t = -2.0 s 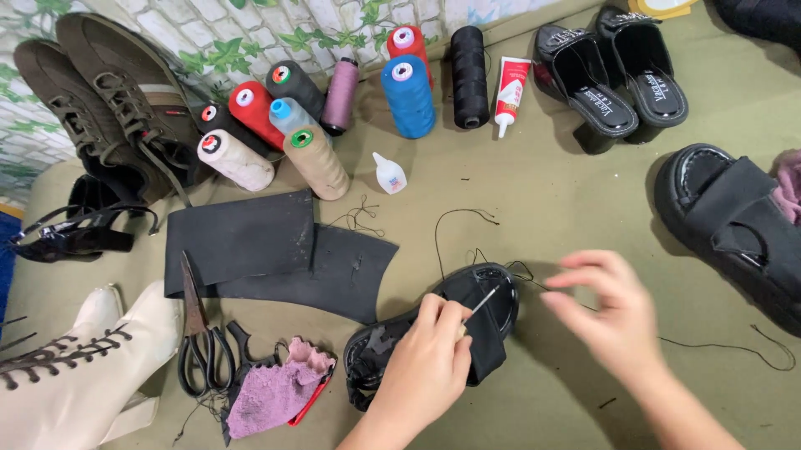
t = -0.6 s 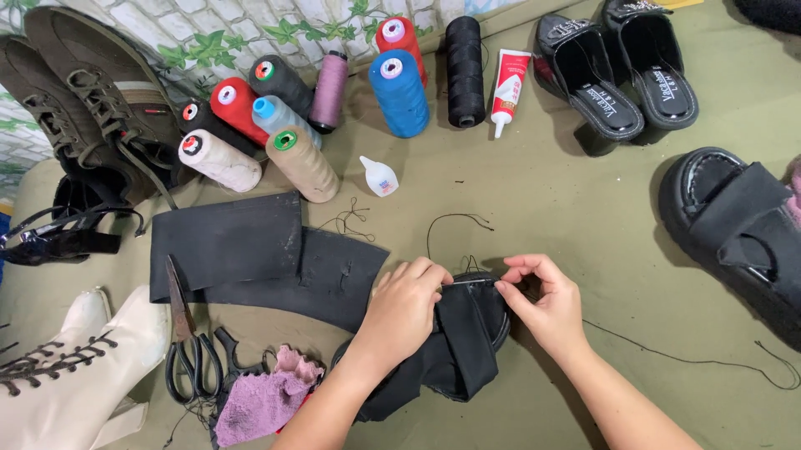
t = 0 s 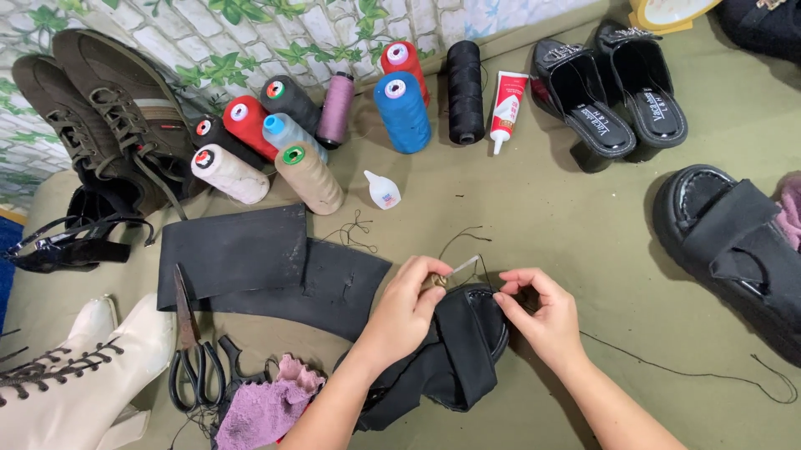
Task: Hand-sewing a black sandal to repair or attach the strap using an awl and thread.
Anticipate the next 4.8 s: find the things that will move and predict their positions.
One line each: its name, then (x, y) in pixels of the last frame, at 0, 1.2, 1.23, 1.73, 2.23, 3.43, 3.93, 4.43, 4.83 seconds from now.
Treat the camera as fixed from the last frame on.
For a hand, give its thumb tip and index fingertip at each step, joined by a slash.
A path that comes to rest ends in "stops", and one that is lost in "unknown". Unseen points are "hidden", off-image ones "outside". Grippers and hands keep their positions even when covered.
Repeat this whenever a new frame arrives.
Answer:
wooden-handled awl: (436, 283) (447, 307) (448, 308) (458, 313) (458, 313) (456, 309) (445, 305) (456, 322) (452, 331)
long black thread: (486, 273) (523, 298) (525, 299) (557, 294) (581, 303) (594, 298) (594, 298) (595, 305) (582, 303)
left hand: (438, 290)/(447, 276) (449, 307)/(460, 277) (454, 305)/(464, 278) (458, 305)/(463, 281) (456, 306)/(463, 284) (456, 308)/(462, 283) (452, 300)/(447, 312) (481, 308)/(482, 322) (464, 308)/(465, 325)
right hand: (499, 297)/(503, 280) (532, 318)/(538, 321) (534, 318)/(541, 324) (642, 270)/(633, 267) (707, 283)/(697, 289) unknown

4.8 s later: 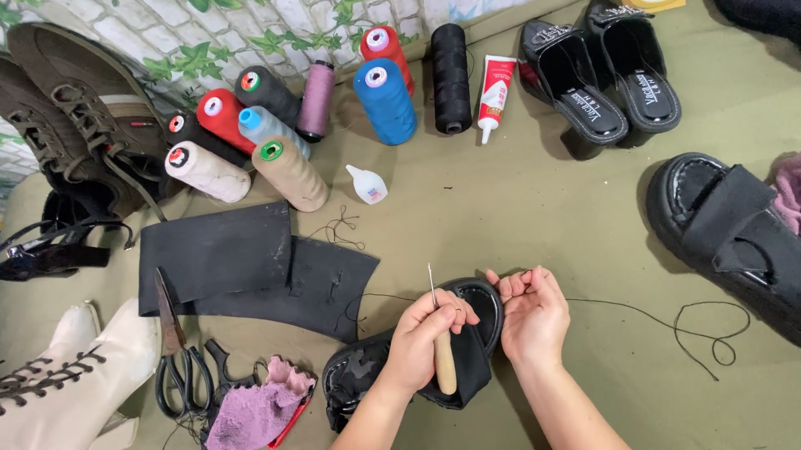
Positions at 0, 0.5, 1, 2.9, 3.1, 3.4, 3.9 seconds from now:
wooden-handled awl: (441, 333) (430, 333) (427, 331) (443, 312) (453, 313) (460, 315) (440, 301)
long black thread: (573, 300) (564, 295) (560, 295) (544, 314) (551, 315) (557, 312) (550, 300)
left hand: (452, 308)/(454, 326) (434, 301)/(437, 324) (426, 295)/(431, 315) (458, 308)/(463, 295) (462, 304)/(463, 300) (462, 314)/(463, 311) (458, 301)/(469, 309)

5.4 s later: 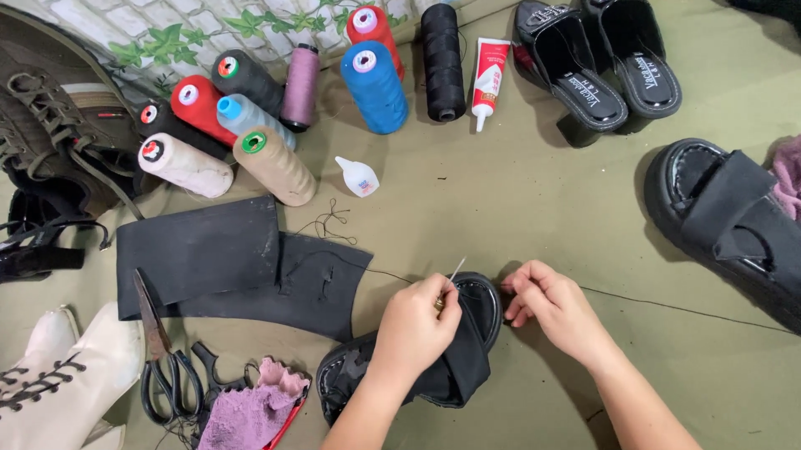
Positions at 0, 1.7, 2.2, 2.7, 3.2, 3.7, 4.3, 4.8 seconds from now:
black cross-strap sandal: (416, 354) (414, 355) (414, 355) (414, 355) (435, 370) (432, 379) (444, 387) (438, 387)
wooden-handled awl: (438, 302) hidden outside (326, 360) (354, 448) (403, 358) (375, 371) (381, 347)
long black thread: (583, 289) (560, 284) (540, 281) (523, 279) stops
left hand: (450, 296)/(451, 300) (302, 272)/(317, 256) (55, 255)/(76, 225) (377, 373)/(342, 315) (383, 448)/(368, 442) (414, 354)/(428, 323) (393, 371)/(397, 329) (389, 358)/(396, 316)
right hand: (517, 280)/(514, 299) (719, 274)/(682, 276) unknown

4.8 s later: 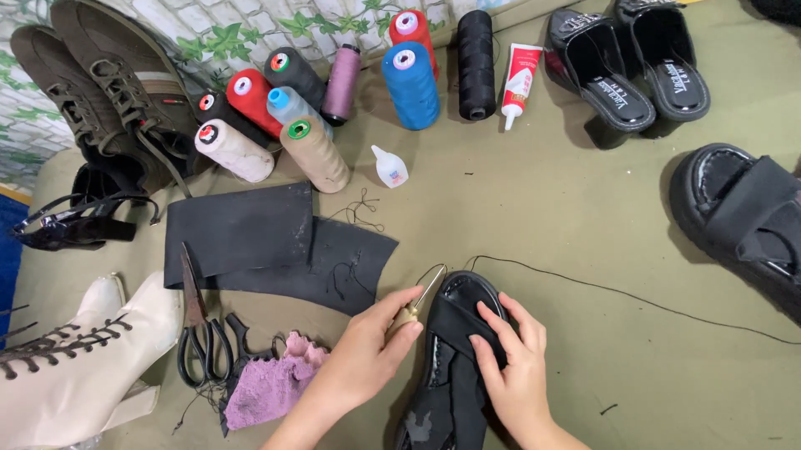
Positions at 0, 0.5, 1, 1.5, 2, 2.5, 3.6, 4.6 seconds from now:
wooden-handled awl: (407, 316) (411, 304) (450, 325) (448, 317) (448, 316) (448, 313) (446, 308) (447, 305)
left hand: (415, 326)/(421, 291) (417, 319)/(424, 298) (460, 331)/(468, 295) (455, 319)/(469, 294) (453, 318)/(467, 293) (454, 316)/(467, 292) (454, 312)/(470, 293) (453, 308)/(469, 292)
right hand: (478, 340)/(481, 309) (511, 337)/(506, 323) (498, 332)/(500, 312) (497, 327)/(495, 307) stops

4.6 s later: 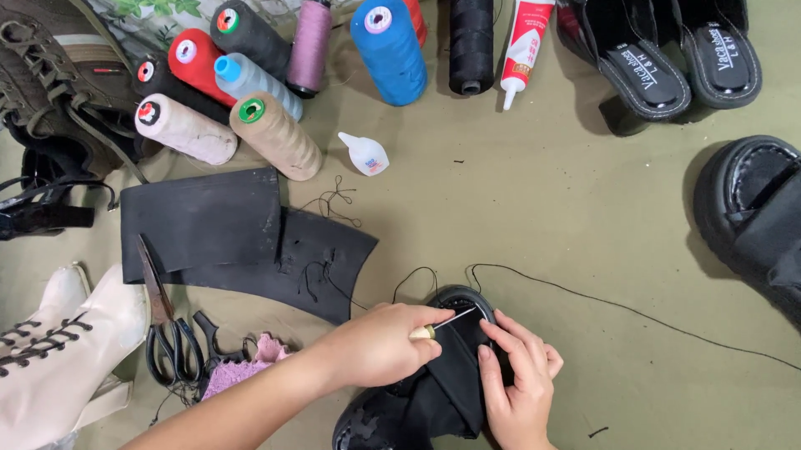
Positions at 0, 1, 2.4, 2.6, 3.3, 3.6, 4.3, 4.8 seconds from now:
black cross-strap sandal: (438, 385) (448, 383) (457, 377) (459, 377) stops
wooden-handled awl: (425, 333) (442, 329) (448, 323) (453, 315) (459, 308) (457, 304) (464, 306) (469, 308)
left hand: (431, 341)/(454, 312) (452, 345)/(442, 330) (449, 344)/(437, 347) (456, 346)/(438, 348) (465, 341)/(447, 354) (471, 339)/(453, 346) (477, 338)/(471, 354) (470, 338)/(463, 353)

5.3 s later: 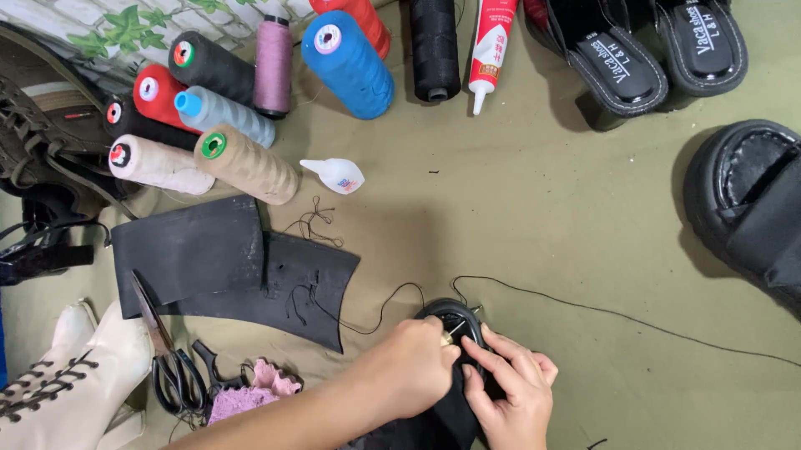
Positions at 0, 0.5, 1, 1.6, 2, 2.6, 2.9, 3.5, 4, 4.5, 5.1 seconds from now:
black cross-strap sandal: (446, 400) outside outside outside outside outside outside outside outside outside (388, 435)
wooden-handled awl: (444, 339) (411, 436) outside (361, 429) outside (372, 422) (358, 425) (340, 446) outside (335, 448) (359, 418)
long black thread: (526, 291) (526, 291) (526, 291) (500, 325) (539, 342) (533, 269) (489, 286) (482, 298) (468, 305) (465, 313) (504, 218)
left hand: (446, 349)/(432, 363) outside/(404, 441) outside (368, 446)/(343, 445) outside (386, 433)/(348, 440) (374, 437)/outside outside outside outside outside/(375, 411)
right hand: (468, 366)/(465, 345) outside/(457, 372) outside/(432, 401) (491, 418)/(476, 392) (549, 384)/(545, 382) (531, 277)/(510, 277) (466, 341)/(462, 338) (443, 386)/(446, 356) (435, 381)/(438, 341) (440, 377)/(440, 362) (429, 408)/(458, 298)

